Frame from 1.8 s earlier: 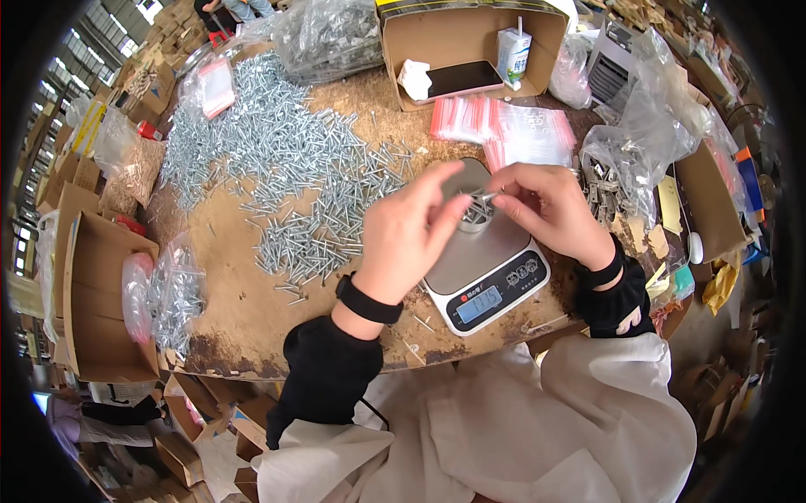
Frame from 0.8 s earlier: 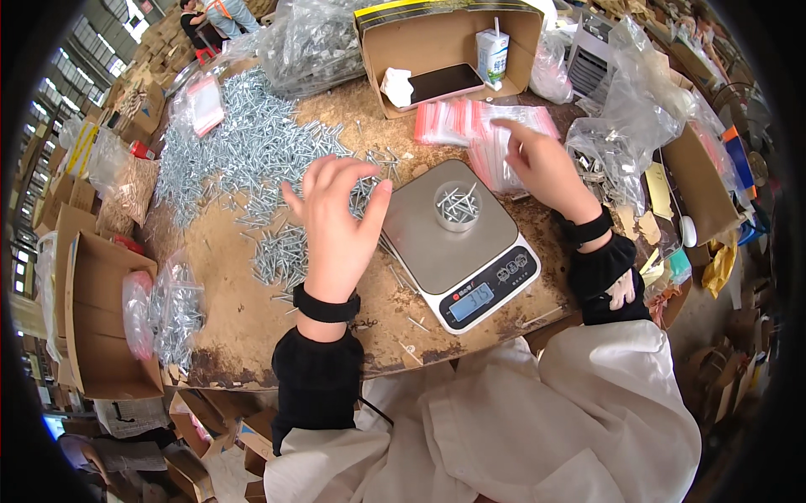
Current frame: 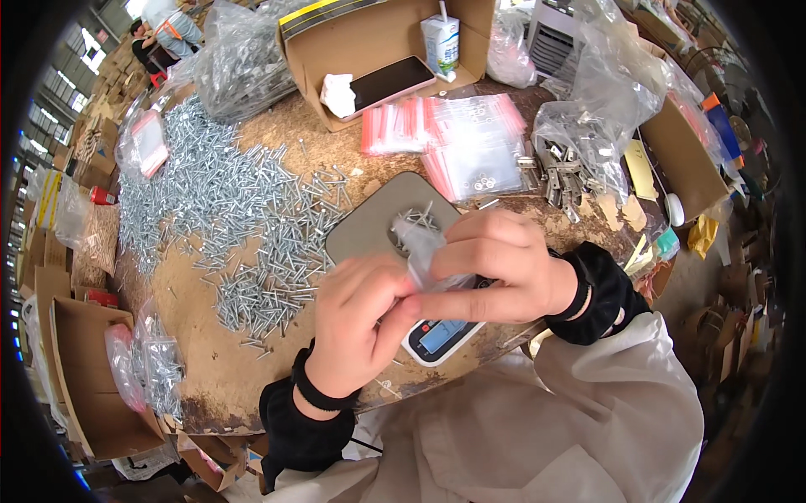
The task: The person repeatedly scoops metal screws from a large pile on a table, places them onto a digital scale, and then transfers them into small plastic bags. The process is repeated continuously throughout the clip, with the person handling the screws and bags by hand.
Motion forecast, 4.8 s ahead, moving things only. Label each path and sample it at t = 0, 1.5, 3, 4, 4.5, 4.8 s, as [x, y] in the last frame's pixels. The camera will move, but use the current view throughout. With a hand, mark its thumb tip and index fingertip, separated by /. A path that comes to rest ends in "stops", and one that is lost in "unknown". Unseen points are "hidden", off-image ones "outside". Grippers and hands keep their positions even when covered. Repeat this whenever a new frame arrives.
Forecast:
small clear zip bag: [428, 258] [318, 298] [272, 253] [299, 246] [339, 245] [354, 248]
small metal catch plate: hidden [580, 162] [407, 223] [412, 232] stops
left hand: [429, 296]/[410, 291] [368, 264]/[337, 242] [305, 210]/[288, 207] [331, 217]/[311, 194] [366, 232]/[323, 167] [374, 244]/[360, 192]
right hand: [445, 302]/[410, 296] [571, 178]/[575, 161] [433, 215]/[432, 208] [458, 150]/[460, 123] [422, 257]/[383, 171] [426, 258]/[384, 169]

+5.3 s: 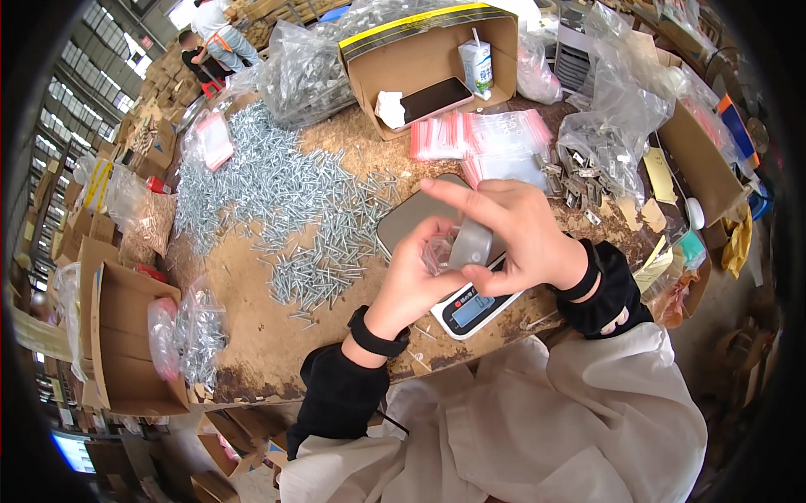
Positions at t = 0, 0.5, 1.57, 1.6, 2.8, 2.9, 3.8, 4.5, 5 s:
small clear plastic cup: [471, 245] [462, 242] [456, 229] stops
small clear zip bag: [438, 253] [436, 260] [443, 263] [447, 263] [468, 253] [461, 253] [471, 271] [334, 265] [190, 352]
bunch of silver screws: [453, 251] hidden [421, 289] [426, 290] [462, 268] [456, 270] [477, 281] [356, 263] [199, 348]
left hand: [473, 276]/[463, 226] [482, 278]/[472, 227] [410, 264]/[437, 182] [414, 267]/[445, 185] [454, 261]/[450, 247] [443, 258]/[438, 247] [461, 271]/[456, 274] [292, 257]/[303, 258] [220, 287]/[210, 271]
right hand: [464, 269]/[431, 179] [456, 263]/[433, 185] [448, 246]/[449, 227] [448, 252]/[449, 237] [475, 257]/[487, 250] [478, 256]/[488, 249] [471, 275]/[478, 269] [477, 262]/[508, 264] [456, 286]/[484, 280]

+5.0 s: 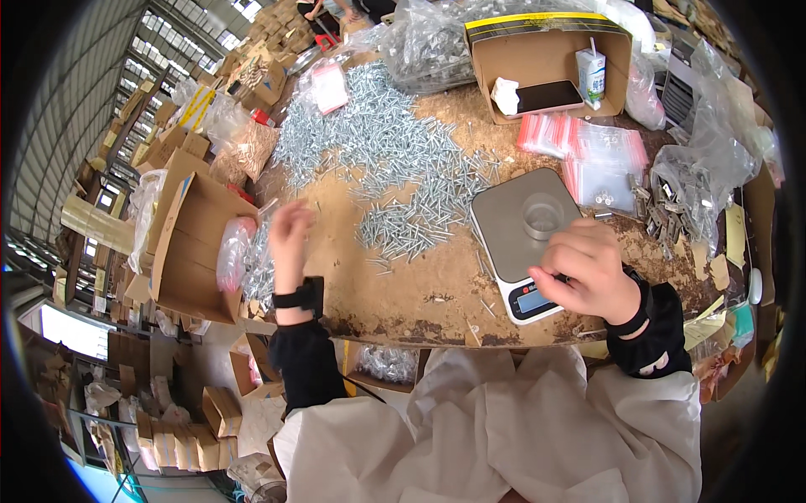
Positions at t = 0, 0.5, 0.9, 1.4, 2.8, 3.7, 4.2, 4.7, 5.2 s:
bunch of silver screws: hidden [392, 218] [386, 209] [484, 171] [537, 219] stops
left hand: [309, 216]/[303, 200] [391, 232]/[403, 205] [392, 215]/[391, 197] [492, 175]/[489, 155] [481, 166]/[481, 158] [546, 206]/[545, 179] [556, 195]/[560, 186] [535, 198]/[537, 192] [450, 163]/[454, 157]
right hand: [531, 270]/[557, 271] [530, 273]/[554, 272] [527, 274]/[552, 273] [538, 255]/[561, 258] [619, 210]/[619, 205] [606, 246]/[608, 238] [603, 244]/[604, 237] [602, 242]/[603, 235] [604, 186]/[606, 180]

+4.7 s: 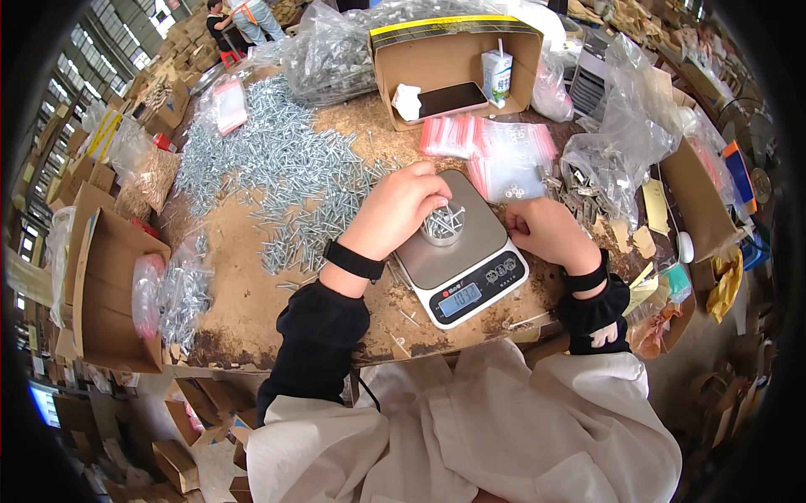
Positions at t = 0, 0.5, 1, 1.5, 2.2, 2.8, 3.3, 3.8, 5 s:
small clear zip bag: hidden hidden hidden hidden hidden hidden hidden [494, 174] [426, 217]
small metal catch plate: hidden hidden hidden hidden [598, 218] [587, 215] [449, 215] [433, 211] [433, 211]
left hand: [442, 200]/[444, 195] [351, 176]/[354, 169] [289, 157]/[291, 157] [351, 177]/[352, 174] [364, 186]/[365, 185] [376, 196]/[375, 192] [371, 193]/[372, 188] [369, 195]/[371, 191] [410, 224]/[403, 215]
right hand: [516, 233]/[516, 227] [514, 180]/[516, 174] [504, 168]/[501, 152] [593, 233]/[586, 215] [602, 226]/[591, 209] [587, 218]/[598, 221] [463, 212]/[478, 205] [474, 160]/[472, 159] [445, 220]/[449, 210]

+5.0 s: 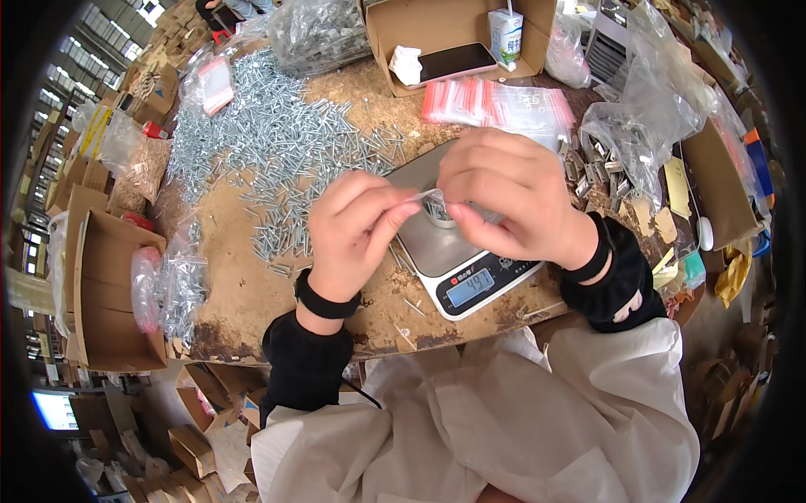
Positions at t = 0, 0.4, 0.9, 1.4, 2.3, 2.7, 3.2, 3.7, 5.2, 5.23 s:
small clear plastic cup: [438, 211] [438, 211] [438, 211] [438, 211] [438, 211] [440, 213] [462, 230] [475, 235] [474, 204] [473, 202]
small clear zip bag: [428, 197] [412, 213] [430, 244] [397, 201] [385, 208] [414, 218] [430, 243] [442, 259] [412, 244] [413, 243]
bunch of silver screws: [438, 210] [438, 210] [438, 210] [438, 210] [438, 210] [442, 213] [454, 232] hidden [411, 243] [412, 243]
small metal catch plate: [437, 192] [437, 192] [437, 192] [437, 192] [437, 192] [439, 210] hidden hidden hidden hidden
left hand: [411, 205]/[402, 195] [443, 250]/[410, 247] [432, 243]/[424, 252] [393, 225]/[381, 238] [393, 192]/[381, 184] [405, 212]/[413, 192] [460, 256]/[455, 209] [489, 279]/[477, 208] [456, 242]/[428, 206] [457, 244]/[425, 199]
right hand: [452, 202]/[456, 190] [431, 240]/[405, 231] [441, 252]/[445, 237] [442, 241]/[433, 230] [474, 246]/[424, 172] [456, 238]/[421, 179] [458, 256]/[418, 161] [464, 274]/[436, 166] [475, 238]/[459, 170] [473, 240]/[455, 171]

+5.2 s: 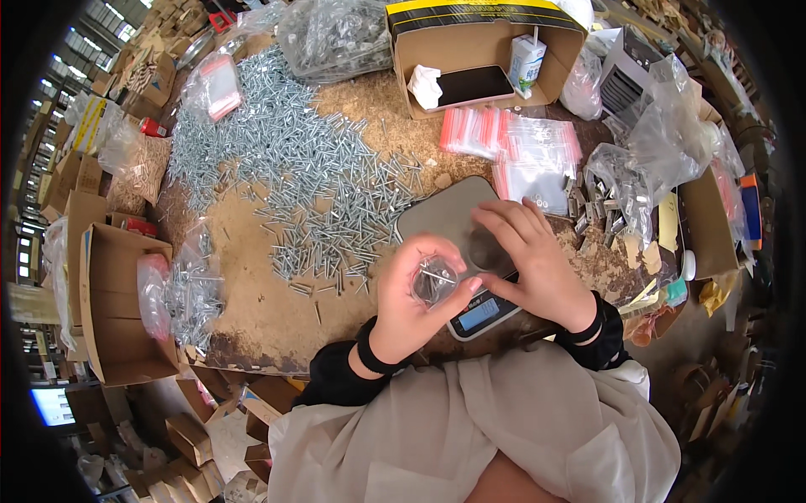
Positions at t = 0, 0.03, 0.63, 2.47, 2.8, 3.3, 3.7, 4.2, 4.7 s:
small clear plastic cup: [489, 246] [488, 247] hidden [485, 253] [485, 253] [485, 253] [484, 249] [465, 259] [406, 255]
small clear zip bag: [433, 280] [434, 281] [450, 311] [441, 336] [202, 302] [185, 304] stops
bunch of silver screws: [433, 282] [434, 282] [448, 315] [442, 339] [221, 307] [188, 309] stops
left hand: [472, 284]/[453, 257] [473, 286]/[452, 251] [494, 340]/[466, 230] [411, 336]/[409, 333] [184, 325]/[195, 323] [297, 273]/[280, 251] [363, 231]/[351, 193] [362, 228]/[355, 204] [364, 216]/[354, 207]
right hand: [486, 274]/[479, 217] [485, 277]/[476, 219] [469, 326]/[476, 308] [465, 350]/[485, 341] [505, 303]/[521, 295] [498, 274]/[494, 207] [483, 267]/[476, 212] [470, 279]/[456, 214] [413, 274]/[392, 219]

